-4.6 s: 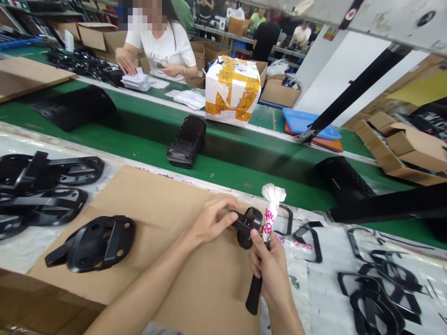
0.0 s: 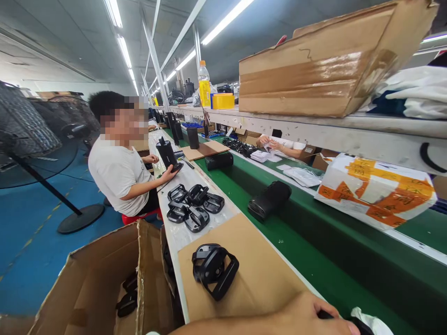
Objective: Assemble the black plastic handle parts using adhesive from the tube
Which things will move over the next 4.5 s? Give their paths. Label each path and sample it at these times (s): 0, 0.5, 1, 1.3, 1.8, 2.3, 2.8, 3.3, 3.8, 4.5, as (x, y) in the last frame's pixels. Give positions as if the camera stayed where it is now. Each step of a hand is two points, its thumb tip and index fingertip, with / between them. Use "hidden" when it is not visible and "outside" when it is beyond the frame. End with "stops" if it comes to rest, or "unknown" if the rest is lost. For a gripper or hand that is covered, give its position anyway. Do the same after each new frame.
black plastic cap with handle: (342, 326) outside outside outside outside outside (324, 334) outside outside outside
left hand: (361, 330)/outside (364, 333)/outside (358, 324)/(334, 334) (355, 317)/(323, 320) (358, 326)/(323, 322) (354, 323)/(333, 331) (327, 283)/(297, 291) (343, 314)/outside outside outside

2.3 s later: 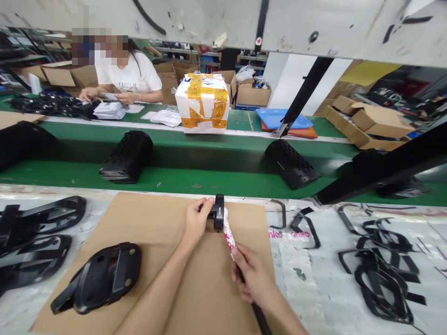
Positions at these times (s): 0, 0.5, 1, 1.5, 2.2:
mallet with white taped head and black grip: (239, 263) (265, 252) hidden hidden hidden
black plastic cap with handle: (217, 212) (202, 221) (222, 228) (234, 234) (239, 238)
left hand: (213, 198)/(209, 212) (193, 192)/(183, 213) (195, 205)/(213, 202) (224, 205)/(226, 216) (226, 209)/(225, 232)
right hand: (230, 245)/(224, 248) (261, 245)/(256, 233) (227, 213)/(221, 202) (235, 214)/(230, 208) (234, 216)/(232, 213)

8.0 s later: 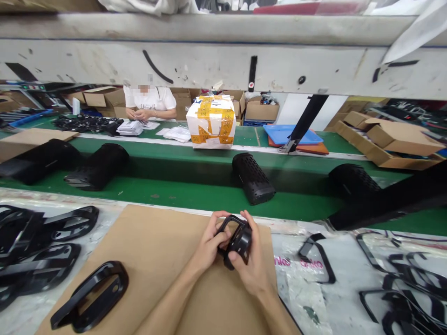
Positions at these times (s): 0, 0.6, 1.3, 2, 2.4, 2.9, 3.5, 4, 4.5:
mallet with white taped head and black grip: (278, 298) (278, 298) (278, 298) (278, 298) (278, 298) (278, 298) (278, 298) (278, 298) (261, 274)
black plastic cap with handle: (236, 240) (236, 245) (234, 250) (255, 239) (252, 238) (244, 246) (231, 251) (211, 223) (218, 230)
left hand: (231, 231)/(228, 217) (230, 224)/(233, 232) (226, 219)/(223, 239) (233, 226)/(237, 239) (233, 227)/(233, 238) (230, 227)/(232, 243) (228, 225)/(217, 241) (206, 211)/(199, 226) (214, 216)/(206, 232)
right hand: (236, 248)/(248, 214) (232, 251)/(238, 223) (232, 258)/(237, 224) (264, 243)/(269, 220) (257, 237)/(262, 219) unknown

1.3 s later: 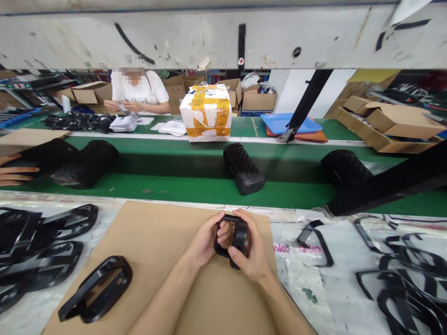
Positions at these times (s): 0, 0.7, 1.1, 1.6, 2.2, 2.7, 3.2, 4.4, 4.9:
mallet with white taped head and black grip: (278, 282) (278, 282) (278, 282) (278, 282) (278, 282) (278, 282) (264, 260) (251, 276) (254, 273)
black plastic cap with handle: (233, 239) (254, 228) (251, 227) (243, 236) (230, 240) (210, 214) (217, 221) (219, 228) (216, 231)
left hand: (224, 210)/(223, 229) (232, 217)/(236, 229) (232, 218)/(233, 228) (229, 218)/(231, 233) (226, 216)/(216, 232) (204, 203)/(198, 218) (213, 207)/(206, 223) (214, 210)/(213, 225) (207, 206)/(204, 221)
right hand: (231, 247)/(235, 214) (262, 231)/(267, 209) (256, 226)/(260, 208) unknown

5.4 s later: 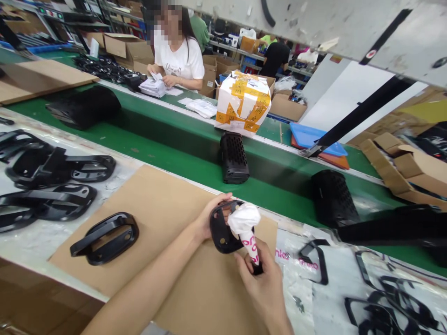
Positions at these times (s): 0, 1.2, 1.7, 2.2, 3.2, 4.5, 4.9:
mallet with white taped head and black grip: (254, 259) (258, 270) (270, 269) (250, 270) (267, 265) hidden (276, 266)
black plastic cap with handle: (228, 226) (247, 221) (246, 220) (244, 218) (230, 212) (240, 215) (232, 213)
left hand: (233, 192)/(229, 207) (247, 210)/(234, 222) (245, 206)/(235, 219) (244, 206)/(237, 219) (219, 176)/(209, 198) (240, 201)/(233, 216) (223, 189)/(214, 204)
right hand: (240, 254)/(242, 248) (256, 261)/(248, 254) (262, 256)/(257, 252) (255, 260)/(249, 254) (258, 261)/(257, 254) unknown

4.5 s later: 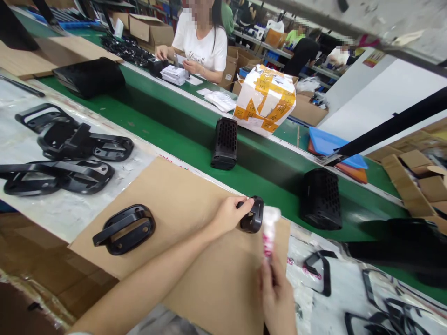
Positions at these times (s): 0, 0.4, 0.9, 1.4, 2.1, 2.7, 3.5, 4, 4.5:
black plastic cap with handle: (251, 214) (243, 211) (238, 215) (248, 228) (256, 240) (255, 239) (262, 229) (252, 215) (259, 235)
left hand: (253, 200)/(244, 213) (238, 186)/(225, 199) (234, 189)/(223, 200) (249, 193)/(251, 201) (255, 208)/(245, 228) (256, 207)/(246, 228) (253, 200)/(257, 198) (251, 200)/(249, 204) (260, 230)/(254, 224)

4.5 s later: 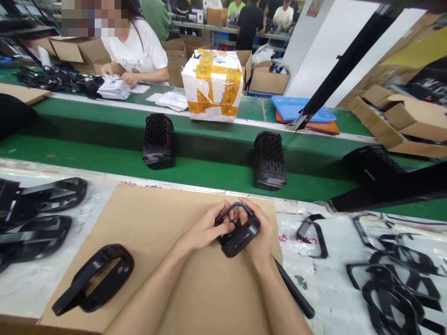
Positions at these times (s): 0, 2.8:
right hand: (241, 209)/(239, 201) (256, 202)/(248, 200)

